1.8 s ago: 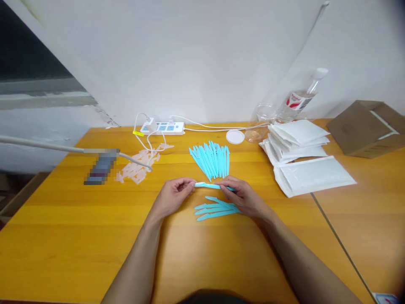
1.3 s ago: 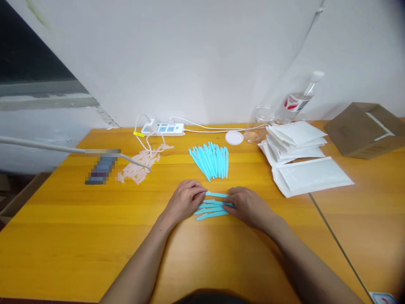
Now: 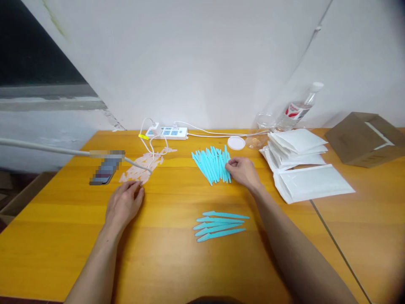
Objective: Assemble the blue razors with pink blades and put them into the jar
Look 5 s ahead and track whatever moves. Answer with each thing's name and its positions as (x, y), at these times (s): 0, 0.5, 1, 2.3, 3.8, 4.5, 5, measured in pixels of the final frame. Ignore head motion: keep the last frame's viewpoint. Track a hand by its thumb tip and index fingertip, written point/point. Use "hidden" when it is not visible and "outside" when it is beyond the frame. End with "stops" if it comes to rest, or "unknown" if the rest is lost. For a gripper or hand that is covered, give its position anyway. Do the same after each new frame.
blue razor: (227, 165) (217, 192) (216, 197) (221, 213) stops
blue razor: hidden hidden hidden (226, 166) (222, 207) (218, 208) (218, 208)
blue razor: hidden hidden hidden hidden (229, 168) (228, 168) (228, 183)
pink blade cover: hidden (138, 182) (174, 194) (203, 208) hidden hidden hidden
left hand: (142, 188)/(142, 183) (138, 189)/(141, 182) (172, 197)/(172, 198) (168, 193)/(170, 183) (206, 203)/(209, 203) (160, 183)/(159, 176) (148, 180)/(146, 182)
right hand: (228, 166)/(227, 167) (219, 191)/(223, 203) (219, 197)/(216, 203) (227, 167)/(226, 167) (226, 197)/(233, 205) (230, 170)/(230, 172) (228, 185)/(230, 185)

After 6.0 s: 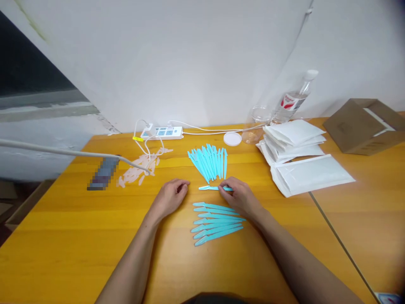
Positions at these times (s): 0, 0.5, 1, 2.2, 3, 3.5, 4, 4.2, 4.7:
blue razor: (216, 188) (215, 190) (215, 191) (215, 206) (215, 206) (215, 206) hidden hidden hidden
blue razor: (225, 163) (225, 163) (225, 163) (231, 163) (214, 189) (215, 191) (214, 206) hidden hidden
blue razor: hidden hidden hidden (222, 162) (222, 162) (222, 162) (222, 162) (222, 162) (231, 160)
pink blade cover: (188, 183) (194, 189) (200, 191) (199, 205) hidden hidden hidden hidden hidden
pink blade cover: hidden hidden hidden hidden (164, 184) (194, 189) (201, 203) hidden hidden
left hand: (187, 186)/(190, 186) (193, 191)/(197, 192) (197, 192)/(200, 193) (173, 188)/(177, 182) (157, 190)/(162, 183) (191, 190)/(194, 192) (203, 205)/(208, 198) (219, 231)/(226, 208) (162, 184)/(163, 176)
right hand: (221, 187)/(220, 190) (220, 188)/(219, 191) (218, 191)/(217, 193) (230, 164)/(232, 167) (218, 192)/(221, 196) (219, 192)/(221, 197) unknown

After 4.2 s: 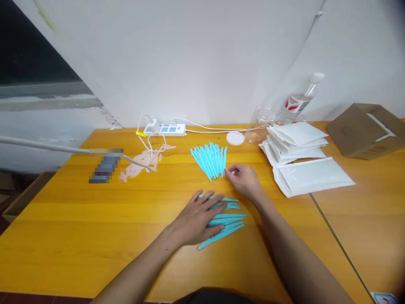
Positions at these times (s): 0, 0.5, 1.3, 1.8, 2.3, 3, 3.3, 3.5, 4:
blue razor: (225, 160) (233, 159) (218, 181) (215, 188) (220, 203) (216, 203) stops
blue razor: hidden hidden hidden hidden (222, 161) (227, 157) (228, 178) (215, 191) (216, 191)
pink blade cover: hidden hidden (181, 175) (201, 188) (201, 193) (200, 202) hidden hidden hidden
pink blade cover: hidden hidden hidden hidden hidden hidden (157, 166) (156, 168) (187, 182)
left hand: (221, 227)/(228, 205) (165, 180)/(166, 172) (179, 177)/(178, 180) (198, 188)/(199, 191) (220, 219)/(226, 205) (150, 173)/(150, 172) (158, 166)/(155, 166) (157, 170)/(157, 168) (187, 186)/(190, 186)
right hand: (224, 170)/(226, 175) (232, 161)/(234, 162) (222, 183)/(219, 185) (216, 190)/(212, 191) (224, 168)/(226, 172) (225, 161)/(228, 161) (223, 177)/(226, 179) (218, 190)/(220, 195) (218, 191)/(218, 194)

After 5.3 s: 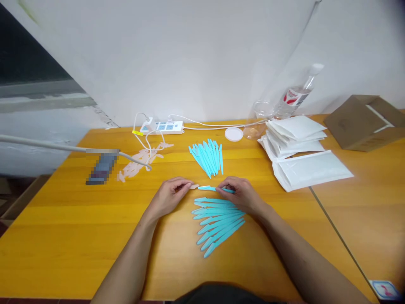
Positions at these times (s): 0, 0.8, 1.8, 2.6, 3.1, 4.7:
blue razor: (216, 189) (216, 197) (218, 201) hidden hidden hidden
blue razor: (221, 159) (221, 159) (232, 153) (217, 184) (214, 187) (218, 201)
pink blade cover: (194, 187) (204, 196) hidden hidden hidden hidden
pink blade cover: hidden hidden hidden (186, 180) (198, 187) hidden
left hand: (193, 186)/(197, 186) (201, 195)/(205, 198) (150, 166)/(150, 165) (186, 183)/(188, 178) (197, 186)/(196, 194) (157, 159)/(161, 159)
right hand: (218, 189)/(219, 192) (214, 196)/(216, 199) (233, 158)/(235, 159) (220, 186)/(220, 188) (218, 188)/(218, 190) (221, 171)/(222, 174)

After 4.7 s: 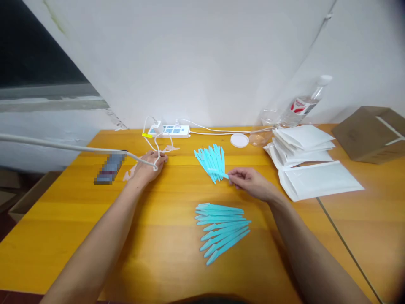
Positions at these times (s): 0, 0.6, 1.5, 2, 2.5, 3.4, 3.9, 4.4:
blue razor: (221, 175) (222, 188) (221, 189) (222, 191) (221, 207) hidden hidden hidden
blue razor: hidden hidden hidden hidden hidden (236, 164) (221, 193) (221, 193)
pink blade cover: (164, 156) (178, 170) (187, 182) (205, 190) hidden hidden hidden hidden
pink blade cover: hidden hidden hidden hidden hidden hidden (195, 187) (202, 192)
left hand: (164, 161)/(167, 162) (176, 173)/(177, 177) (184, 182)/(186, 183) (203, 191)/(204, 194) (208, 209)/(214, 201) (157, 167)/(155, 168) (194, 187)/(190, 184) (200, 193)/(198, 194)
right hand: (227, 177)/(227, 180) (227, 190)/(227, 194) stops

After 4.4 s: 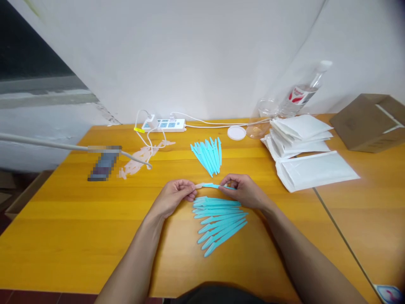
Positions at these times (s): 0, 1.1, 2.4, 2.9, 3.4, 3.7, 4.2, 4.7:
blue razor: (218, 187) (215, 199) (217, 199) hidden hidden hidden hidden hidden
blue razor: hidden hidden (214, 180) (215, 186) (215, 185) (215, 185) (215, 185) (216, 198)
pink blade cover: (199, 186) (202, 198) hidden hidden hidden hidden hidden hidden
pink blade cover: hidden hidden hidden (167, 167) (172, 176) (191, 179) (200, 185) (199, 198)
left hand: (196, 186)/(194, 188) (198, 198)/(197, 202) (159, 157)/(156, 155) (166, 171)/(165, 170) (177, 180)/(173, 179) (190, 177)/(186, 178) (199, 185)/(195, 187) (190, 190)/(188, 194)
right hand: (220, 187)/(222, 190) (214, 199)/(213, 203) (222, 182)/(223, 186) (220, 185)/(221, 190) (221, 186)/(221, 190) (221, 185)/(221, 189) (219, 185)/(219, 190) (220, 189)/(221, 193)

